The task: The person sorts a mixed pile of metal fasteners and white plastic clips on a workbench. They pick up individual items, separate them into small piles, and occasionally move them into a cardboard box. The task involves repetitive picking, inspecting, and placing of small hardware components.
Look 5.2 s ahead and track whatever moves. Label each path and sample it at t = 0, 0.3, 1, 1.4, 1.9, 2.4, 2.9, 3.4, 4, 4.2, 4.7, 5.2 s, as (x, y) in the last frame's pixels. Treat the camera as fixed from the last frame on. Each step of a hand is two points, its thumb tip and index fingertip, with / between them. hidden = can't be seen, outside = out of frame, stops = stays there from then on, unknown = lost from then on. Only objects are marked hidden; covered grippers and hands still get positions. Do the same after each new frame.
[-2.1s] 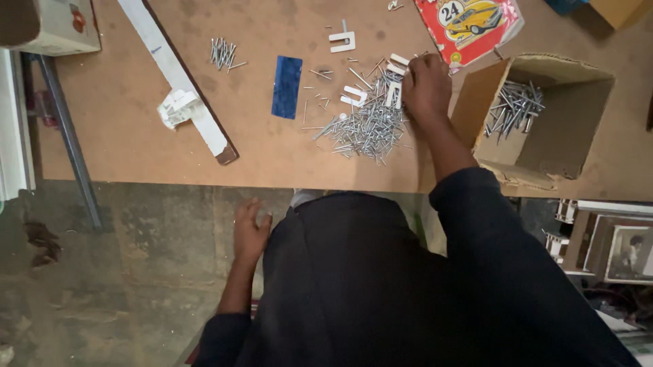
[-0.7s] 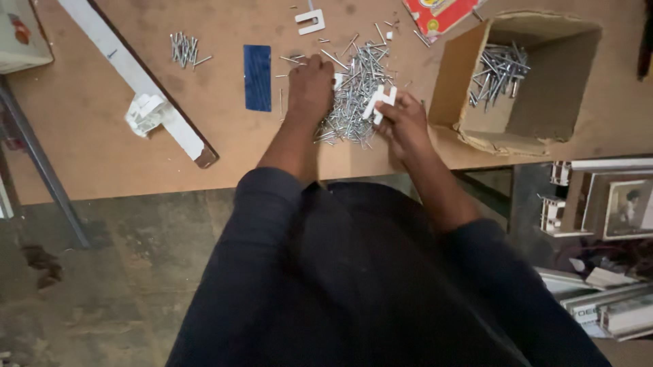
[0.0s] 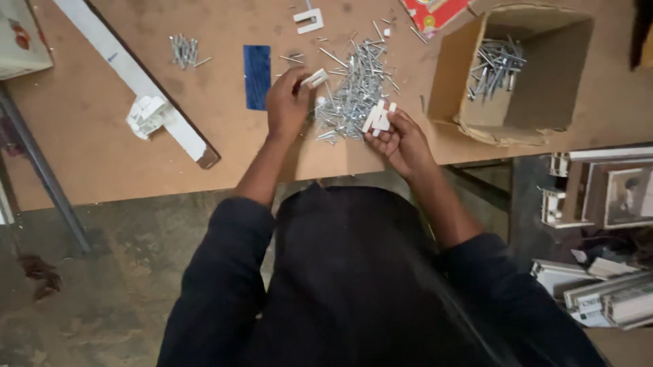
bunch of white plastic clips: (380, 116) (350, 117) (272, 112) outside outside stops
white U-shaped plastic clip: (316, 79) (303, 97) (273, 105) hidden hidden hidden hidden hidden hidden hidden hidden hidden
white U-shaped plastic clip: (308, 20) (308, 20) (308, 20) (308, 20) (311, 21) outside hidden hidden hidden hidden hidden hidden
left hand: (311, 82)/(308, 70) (306, 91)/(306, 82) (280, 100)/(283, 97) outside (312, 21)/(304, 11) outside (250, 98)/(245, 98) (265, 174)/(263, 169) (262, 173)/(259, 168) (269, 174)/(266, 167) (276, 182)/(274, 177) (270, 184)/(268, 178)
right hand: (392, 113)/(383, 107) (360, 112)/(351, 107) (295, 164)/(305, 140) (347, 200)/(353, 191) (374, 217)/(376, 209) (363, 207)/(363, 203) (351, 170)/(351, 169) (391, 109)/(393, 105) (371, 118)/(369, 95) (365, 122)/(361, 103) (346, 94)/(357, 92) (352, 93)/(357, 89)

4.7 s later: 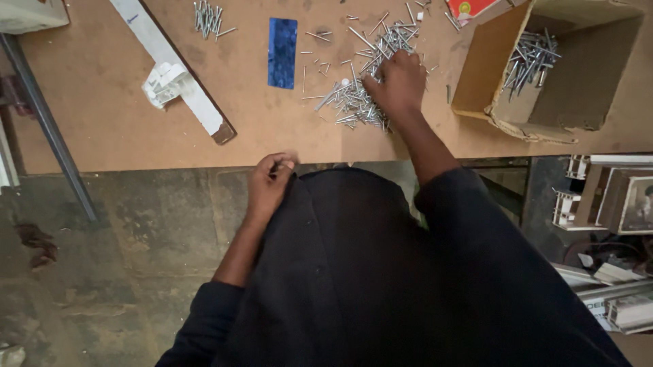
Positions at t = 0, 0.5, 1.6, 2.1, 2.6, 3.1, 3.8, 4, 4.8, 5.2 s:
bunch of long metal screws: hidden hidden (371, 60) (416, 50) (411, 57) (419, 89) hidden hidden hidden hidden
bunch of long metal screws: hidden hidden hidden hidden hidden hidden hidden hidden (418, 83) (419, 41)
left hand: (290, 164)/(289, 158) (283, 166)/(282, 159) (255, 180)/(254, 175) (258, 174)/(256, 168) (260, 177)/(258, 171) (275, 158)/(275, 153) (283, 158)/(283, 154) stops
right hand: (369, 78)/(381, 77) (375, 78)/(380, 74) (356, 63)/(360, 65) (395, 49)/(401, 49) (400, 55)/(399, 59) (441, 69)/(420, 62) (531, 71)/(542, 60) (406, 86)/(408, 86) (418, 82)/(417, 80) (403, 51)/(411, 55)

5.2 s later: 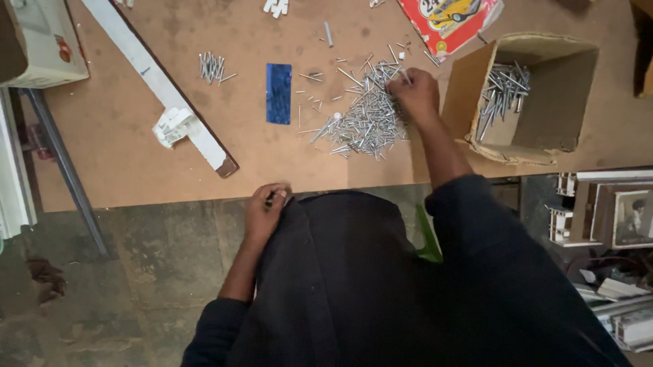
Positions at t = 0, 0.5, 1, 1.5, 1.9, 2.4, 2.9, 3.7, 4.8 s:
bunch of long metal screws: (404, 75) (396, 96) (402, 131) hidden hidden hidden hidden hidden hidden
left hand: (282, 192)/(281, 186) (282, 196)/(282, 190) (292, 190)/(291, 183) (294, 191)/(295, 185) (287, 199)/(286, 192) (277, 216)/(276, 208) (280, 201)/(278, 194) (294, 188)/(290, 181) (288, 204)/(286, 196)
right hand: (390, 85)/(398, 88) (395, 90)/(398, 98) (402, 138)/(393, 126) (518, 99)/(539, 72) (406, 96)/(408, 82) (402, 95)/(404, 94) (400, 92)/(400, 89) (390, 124)/(391, 108) (413, 111)/(412, 112)

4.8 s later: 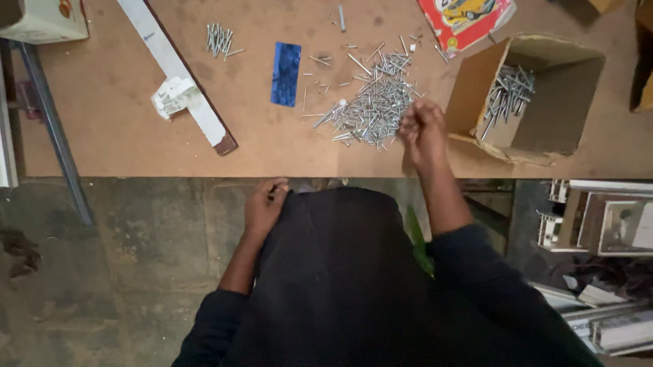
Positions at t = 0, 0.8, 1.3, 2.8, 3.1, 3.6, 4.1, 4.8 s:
long metal screw: hidden hidden hidden hidden (363, 150) (599, 111) hidden hidden
left hand: (285, 189)/(283, 181) (364, 140)/(360, 130) (362, 138)/(355, 133) (336, 137)/(338, 136) (346, 163)/(349, 163) (316, 163)/(320, 160) (314, 172)/(314, 165) (287, 190)/(285, 183)
right hand: (418, 105)/(417, 106) (396, 192)/(397, 190) (405, 175)/(401, 175) (392, 170)/(391, 163) (379, 158)/(371, 157) (578, 107)/(585, 95) (362, 175)/(363, 169) (341, 108)/(345, 101)

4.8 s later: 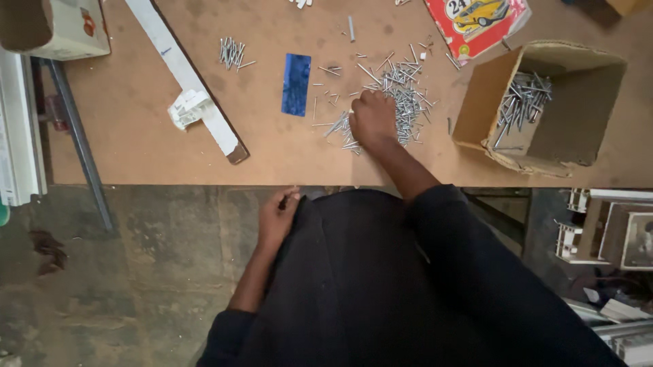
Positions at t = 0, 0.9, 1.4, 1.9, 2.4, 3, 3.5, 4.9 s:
small white plastic cap: (350, 110) (350, 110) (355, 108) (337, 112) (252, 158) (160, 81) (114, 58) hidden
small white plastic cap: (422, 56) hidden hidden hidden (254, 164) hidden hidden hidden
left hand: (297, 197)/(296, 190) (292, 195)/(291, 189) (295, 197)/(294, 190) (280, 177)/(283, 172) (249, 140)/(257, 139) (149, 59)/(159, 61) (113, 40)/(112, 38) unknown
right hand: (351, 117)/(355, 109) (427, 43)/(425, 42) (344, 111)/(354, 104) (337, 110)/(331, 101) (272, 153)/(268, 139) (338, 210)/(338, 208) (345, 220)/(347, 218) (357, 216)/(359, 215)

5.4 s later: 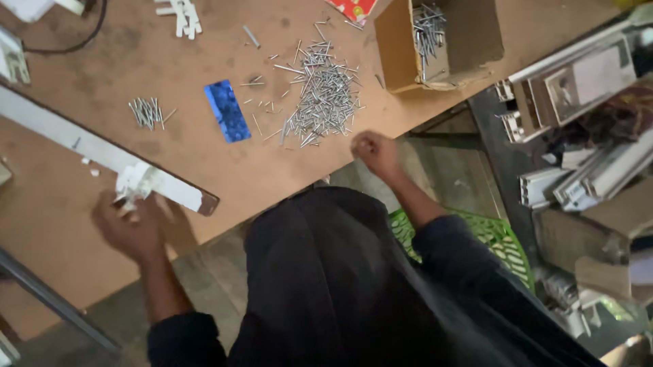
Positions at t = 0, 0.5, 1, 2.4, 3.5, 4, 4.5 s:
screw with grey wall plug: (287, 129) (287, 129) (287, 129) (297, 161) (290, 178) (250, 195) (251, 207)
left hand: (140, 197)/(114, 188) (255, 215)/(247, 209) (284, 185)/(279, 176) (286, 165)/(273, 158) (283, 183)/(271, 187) (237, 197)/(248, 195) (236, 210)/(246, 206)
right hand: (354, 143)/(353, 140) (358, 77)/(357, 72) (358, 91)/(352, 84) (334, 157)/(336, 150) (308, 164)/(317, 158) (266, 188)/(269, 180) (263, 206)/(262, 195)

